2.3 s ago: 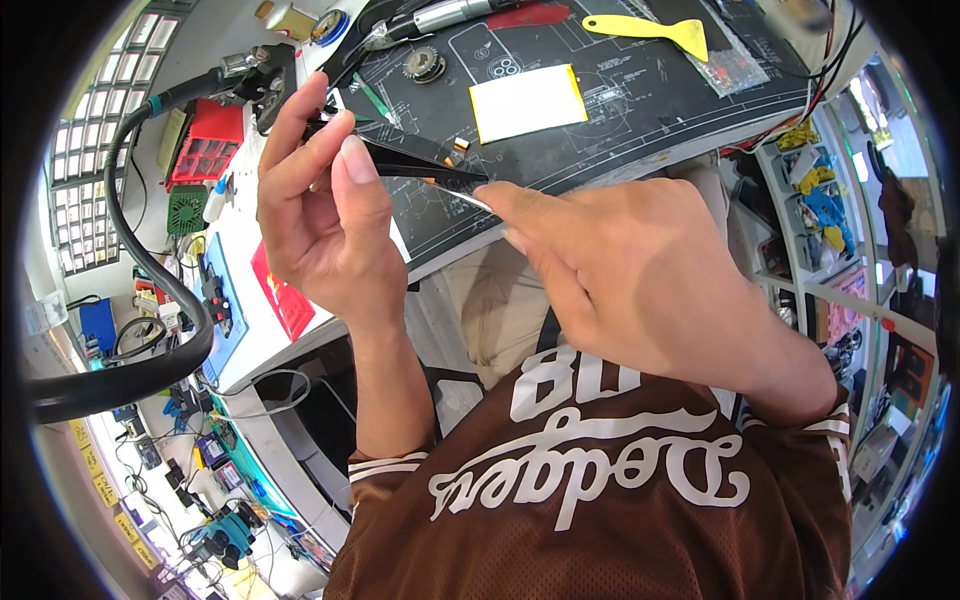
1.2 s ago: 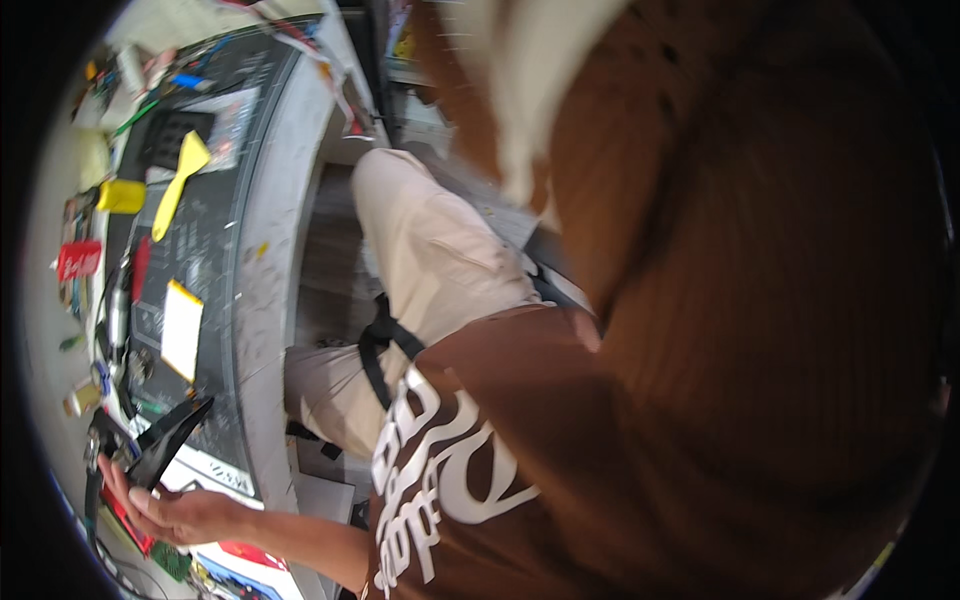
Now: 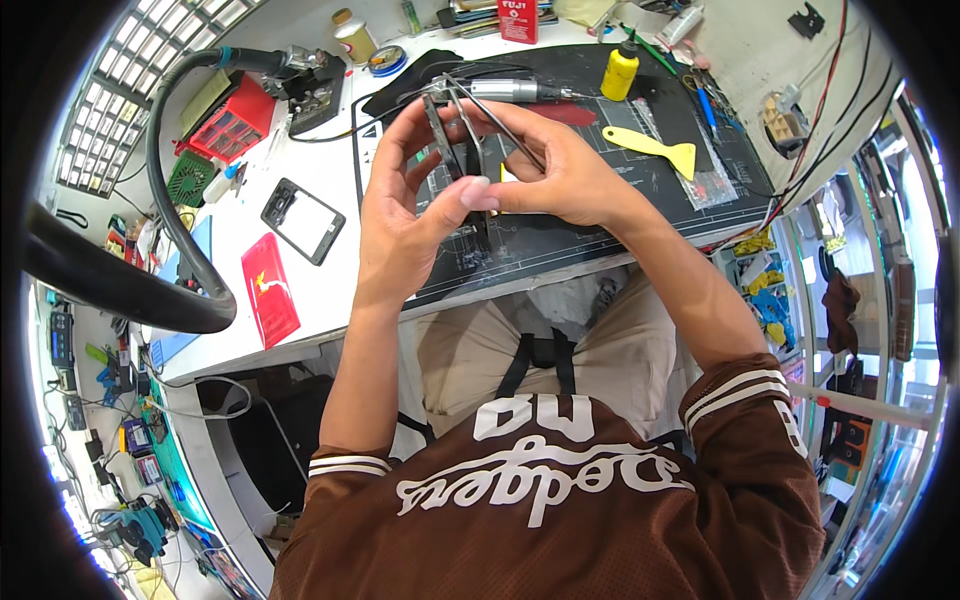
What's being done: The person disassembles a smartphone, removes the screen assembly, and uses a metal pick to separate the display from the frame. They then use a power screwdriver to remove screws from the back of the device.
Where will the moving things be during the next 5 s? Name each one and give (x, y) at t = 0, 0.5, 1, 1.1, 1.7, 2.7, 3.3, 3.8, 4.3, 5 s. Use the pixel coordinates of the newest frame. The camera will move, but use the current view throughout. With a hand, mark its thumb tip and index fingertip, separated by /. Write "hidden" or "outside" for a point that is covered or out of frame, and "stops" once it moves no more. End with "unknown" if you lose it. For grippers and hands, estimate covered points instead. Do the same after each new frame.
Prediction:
black smartphone frame: (453, 162) (401, 172) (379, 166) (374, 165) (314, 270) (357, 261) (366, 229) (376, 222) (303, 332) (301, 465)
phone display panel with orange flex cable: (498, 129) (541, 136) (607, 135) (621, 131) (320, 139) (352, 175) stops
left hand: (479, 186)/(426, 103) (374, 184)/(356, 97) (267, 196)/(319, 123) (264, 198)/(317, 123) (250, 270)/(289, 207) (285, 257)/(341, 195) (297, 221)/(348, 181) (306, 212)/(358, 173) (247, 334)/(268, 281) (288, 484)/(277, 451)
right hand: (476, 208)/(454, 118) (546, 167)/(526, 87) (704, 138)/(630, 89) (716, 143)/(634, 92) (323, 178)/(351, 145) (693, 17)/(680, 21) (448, 160)/(450, 166) (500, 167)/(497, 206) (291, 430)/(301, 412) (153, 388)/(154, 374)

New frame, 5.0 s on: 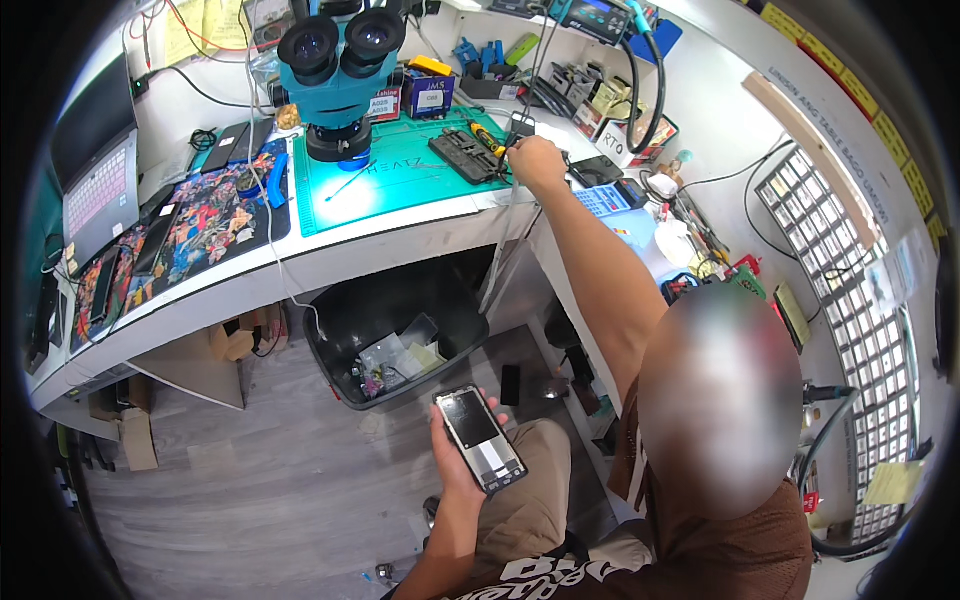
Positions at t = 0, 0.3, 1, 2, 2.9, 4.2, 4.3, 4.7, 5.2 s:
black smartphone frame: (480, 438) (484, 435) (482, 434) (482, 431) (605, 477) outside outside outside outside
yellow and black rotary power tool: (487, 139) (487, 139) (487, 139) (481, 91) (737, 536) outside stops
left hand: (433, 406)/(482, 393) (438, 406)/(482, 394) (436, 405)/(481, 393) (436, 404)/(481, 388) (595, 423)/(642, 429) unknown
right hand: (510, 155)/(520, 158) (507, 156)/(530, 165) (516, 156)/(517, 158) (475, 105)/(497, 94) (712, 596)/(737, 514) outside outside stops

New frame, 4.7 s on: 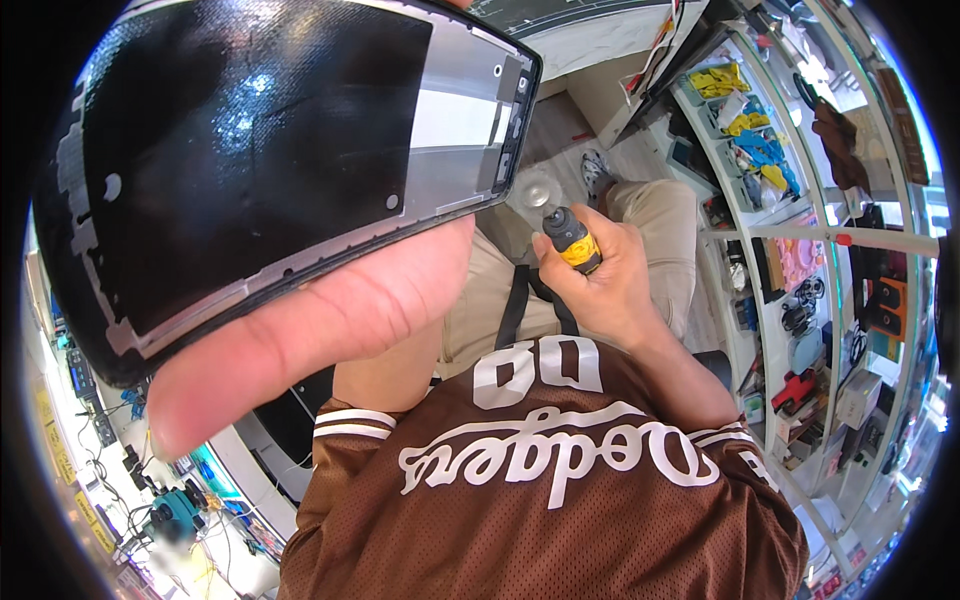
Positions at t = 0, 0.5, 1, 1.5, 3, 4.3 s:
black smartphone frame: (300, 157) (285, 201) (285, 219) (308, 215) (258, 183) (273, 167)
yellow and black rotary power tool: (574, 244) (569, 248) (569, 252) (577, 251) (616, 189) (635, 170)
right hand: (537, 245)/(561, 256) (529, 251)/(547, 261) (528, 257)/(542, 266) (529, 259)/(545, 266) (575, 204)/(592, 189) (594, 176)/(610, 162)

